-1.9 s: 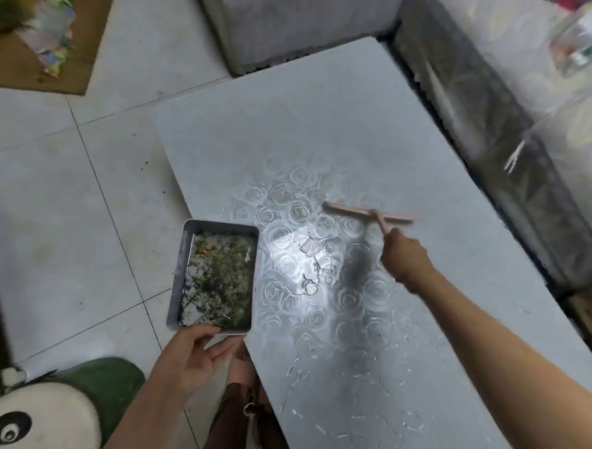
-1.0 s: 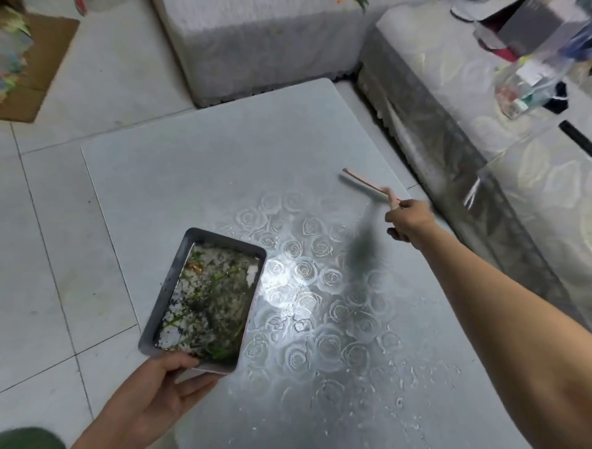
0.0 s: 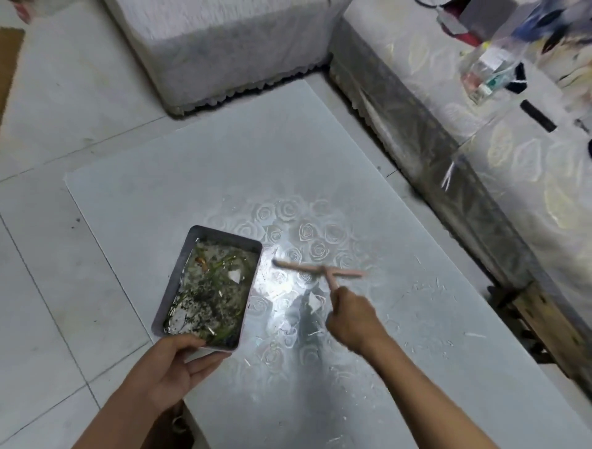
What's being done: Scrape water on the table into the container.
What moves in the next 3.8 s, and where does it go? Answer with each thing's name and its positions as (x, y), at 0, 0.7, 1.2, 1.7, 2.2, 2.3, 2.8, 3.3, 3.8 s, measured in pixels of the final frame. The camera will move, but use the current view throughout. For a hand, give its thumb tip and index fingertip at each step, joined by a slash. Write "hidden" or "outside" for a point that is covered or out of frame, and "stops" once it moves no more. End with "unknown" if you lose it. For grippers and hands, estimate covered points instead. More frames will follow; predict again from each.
rectangular metal container with scraps: (209, 288) (152, 244) (128, 220) (128, 214) (153, 209) (161, 206) (195, 200) (212, 199) (230, 212)
pink squeegee: (326, 271) (253, 249) (210, 235) (209, 210) (251, 274) (258, 246) (311, 132) (309, 241) (369, 194)
left hand: (205, 349)/(204, 336) (128, 299)/(145, 278) (104, 273)/(116, 255) (97, 265)/(123, 251) (122, 259)/(142, 245) (131, 255)/(149, 241) (165, 239)/(181, 223) (184, 234)/(196, 223) (197, 246)/(212, 238)
right hand: (333, 315)/(333, 294) (274, 284)/(263, 260) (231, 269)/(218, 243) (234, 234)/(214, 205) (272, 298)/(256, 285) (281, 268)/(276, 271) (309, 125)/(323, 154) (326, 267)/(328, 279) (372, 205)/(371, 220)

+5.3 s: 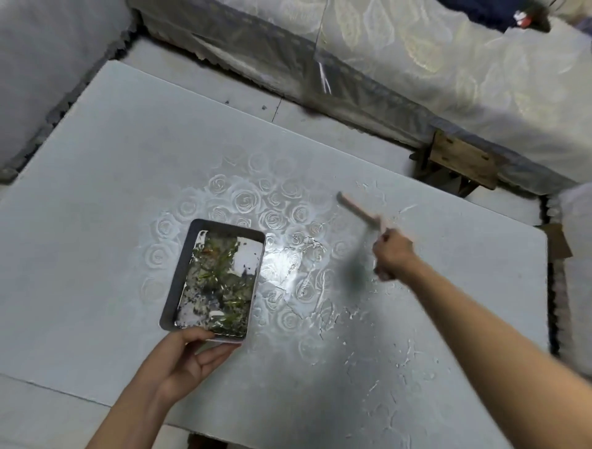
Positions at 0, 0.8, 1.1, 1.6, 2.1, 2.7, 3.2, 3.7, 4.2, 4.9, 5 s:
rectangular metal container with scraps: (215, 280) (243, 332) (240, 357) (223, 404) (192, 446) outside outside outside outside outside (188, 448)
pink squeegee: (381, 221) (370, 270) (363, 274) (323, 331) (327, 327) (305, 364) (282, 374) (282, 376) (280, 363) (256, 361) (252, 361)
left hand: (213, 343)/(223, 324) (260, 392)/(266, 377) (264, 418)/(267, 398) outside outside outside outside outside outside outside outside
right hand: (380, 241)/(381, 237) (360, 295)/(368, 264) (376, 289)/(373, 300) (320, 345)/(317, 351) (317, 353)/(315, 326) (298, 391)/(297, 368) (311, 408)/(315, 421) (363, 358)/(364, 354) (332, 329)/(338, 314) (301, 323)/(304, 313) (297, 320)/(300, 310)

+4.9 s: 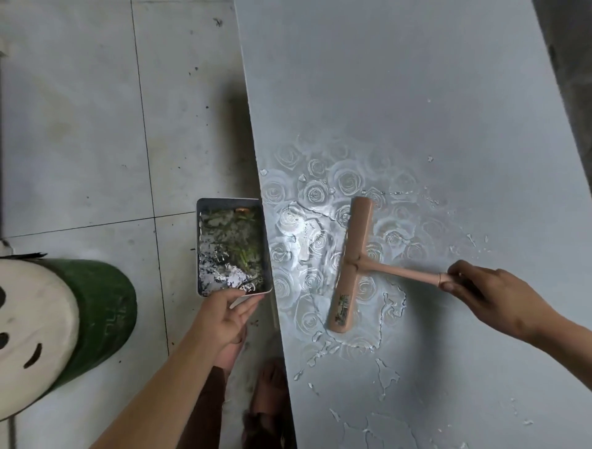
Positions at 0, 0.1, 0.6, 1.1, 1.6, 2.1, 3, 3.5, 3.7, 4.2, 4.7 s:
rectangular metal container with scraps: (233, 247) (233, 245) (232, 246) (233, 247) (233, 248) (234, 248) (233, 248) (215, 245) (204, 249) (206, 265) (212, 270)
pink squeegee: (357, 263) (357, 258) (345, 244) (333, 248) (322, 242) (311, 238) (257, 180) (318, 214) (332, 226) (359, 196) (436, 154)
left hand: (247, 296)/(241, 288) (248, 295)/(238, 288) (247, 297)/(249, 282) (250, 299)/(246, 283) (253, 299)/(248, 286) (253, 298)/(251, 283) (248, 299)/(251, 286) (229, 299)/(231, 288) (217, 306)/(210, 295) (209, 331)/(210, 314) (220, 342)/(209, 328)
right hand: (446, 287)/(454, 286) (449, 280)/(459, 278) (435, 260)/(442, 261) (423, 249)/(434, 251) (410, 245)/(420, 246) (394, 235)/(410, 235) (338, 183)/(356, 183) (370, 272)/(363, 252) (389, 271)/(385, 254) (392, 253)/(369, 196) (465, 176)/(457, 176)

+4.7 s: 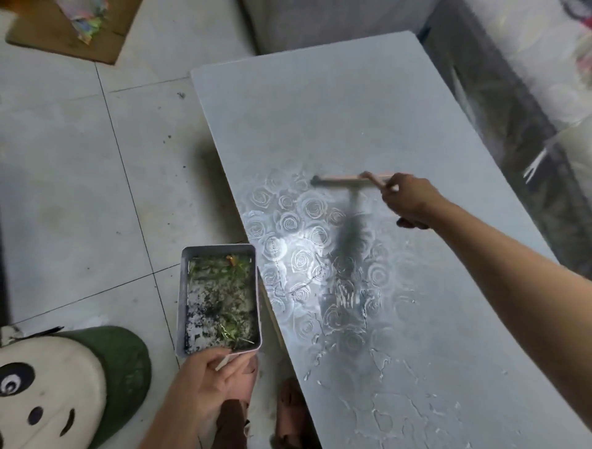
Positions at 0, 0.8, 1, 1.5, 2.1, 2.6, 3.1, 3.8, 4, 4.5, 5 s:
rectangular metal container with scraps: (219, 300) (223, 320) (234, 321) (242, 316) (242, 317) (243, 317) (243, 315) (244, 315) (242, 312) (203, 297) (180, 277)
pink squeegee: (366, 177) (387, 299) (412, 313) (362, 302) (348, 298) (308, 293) (284, 300) (287, 280) (262, 277) (257, 149) (317, 280)
left hand: (236, 355)/(225, 346) (242, 368)/(242, 359) (252, 365)/(254, 357) (266, 356)/(266, 346) (268, 360)/(266, 351) (269, 357)/(265, 347) (268, 355)/(259, 340) (268, 355)/(265, 341) (266, 354)/(266, 340) (222, 346)/(219, 339) (191, 336)/(188, 328)
right hand: (389, 189)/(386, 189) (489, 337)/(477, 328) (504, 327)/(486, 316) (441, 304)/(431, 292) (426, 297)/(414, 290) (394, 289)/(374, 274) (365, 283)/(341, 271) (360, 268)/(339, 260) (332, 272)/(315, 261) (288, 169)/(285, 163) (356, 325)/(344, 307)

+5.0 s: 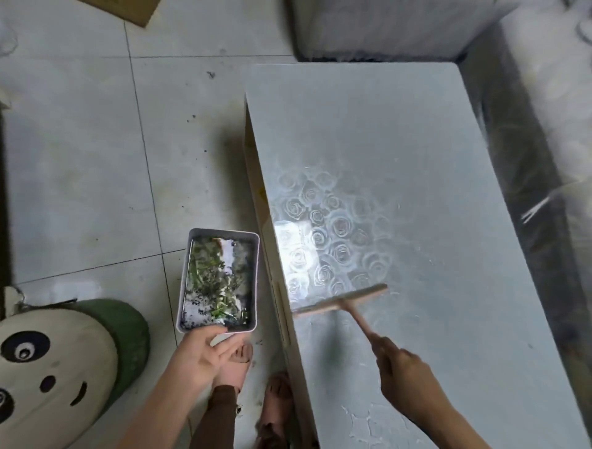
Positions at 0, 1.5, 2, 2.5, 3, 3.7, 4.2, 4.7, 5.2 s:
rectangular metal container with scraps: (219, 280) (320, 300) (361, 310) (417, 325) (426, 325) (421, 339) (431, 346) (445, 348) (452, 347)
pink squeegee: (345, 302) (443, 321) (492, 317) (560, 326) (528, 362) (533, 382) outside (562, 405) outside
left hand: (225, 337)/(225, 331) (316, 361)/(322, 348) (359, 374)/(353, 350) (413, 387)/(406, 365) (415, 381)/(418, 368) (413, 397)/(413, 385) (426, 409)/(419, 393) (436, 406)/(433, 391) (447, 404)/(440, 386)
right hand: (379, 351)/(367, 332) (459, 363)/(451, 362) (498, 351)/(491, 342) (569, 352)/(559, 350) (527, 403)/(516, 393) (514, 407)/(509, 397) outside (569, 425)/(554, 416) outside/(583, 387)

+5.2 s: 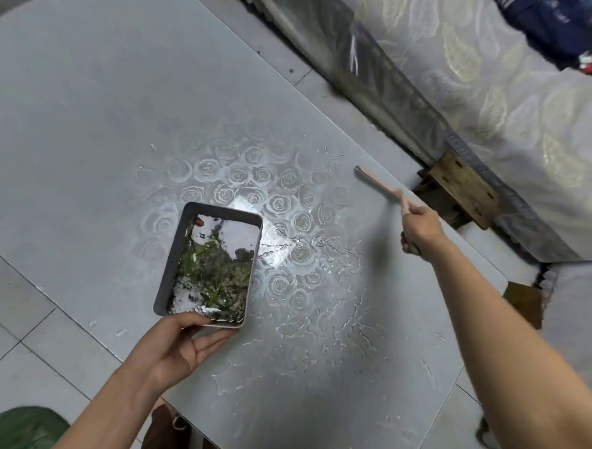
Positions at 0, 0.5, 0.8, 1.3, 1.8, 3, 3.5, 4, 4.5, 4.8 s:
rectangular metal container with scraps: (209, 265) (214, 262) (209, 262) (205, 268) (194, 277) (79, 360) (15, 380) (16, 336) (22, 293) (13, 280)
pink squeegee: (401, 194) (399, 198) (347, 255) (387, 256) (414, 282) (297, 307) (266, 303) (155, 167) (123, 169) (155, 215)
left hand: (212, 327)/(223, 308) (217, 324)/(229, 307) (212, 324)/(222, 306) (206, 330)/(217, 312) (196, 343)/(204, 327) (82, 438)/(94, 423) outside/(48, 434) (39, 402)/(36, 393) (41, 354)/(42, 339) (34, 340)/(39, 323)
right hand: (402, 197)/(398, 205) (401, 208)/(399, 213) (351, 279)/(345, 275) (374, 284)/(375, 276) (415, 298)/(408, 293) (292, 337)/(291, 309) (268, 335)/(268, 316) (178, 192)/(183, 190) (163, 189)/(172, 186) (179, 214)/(204, 228)

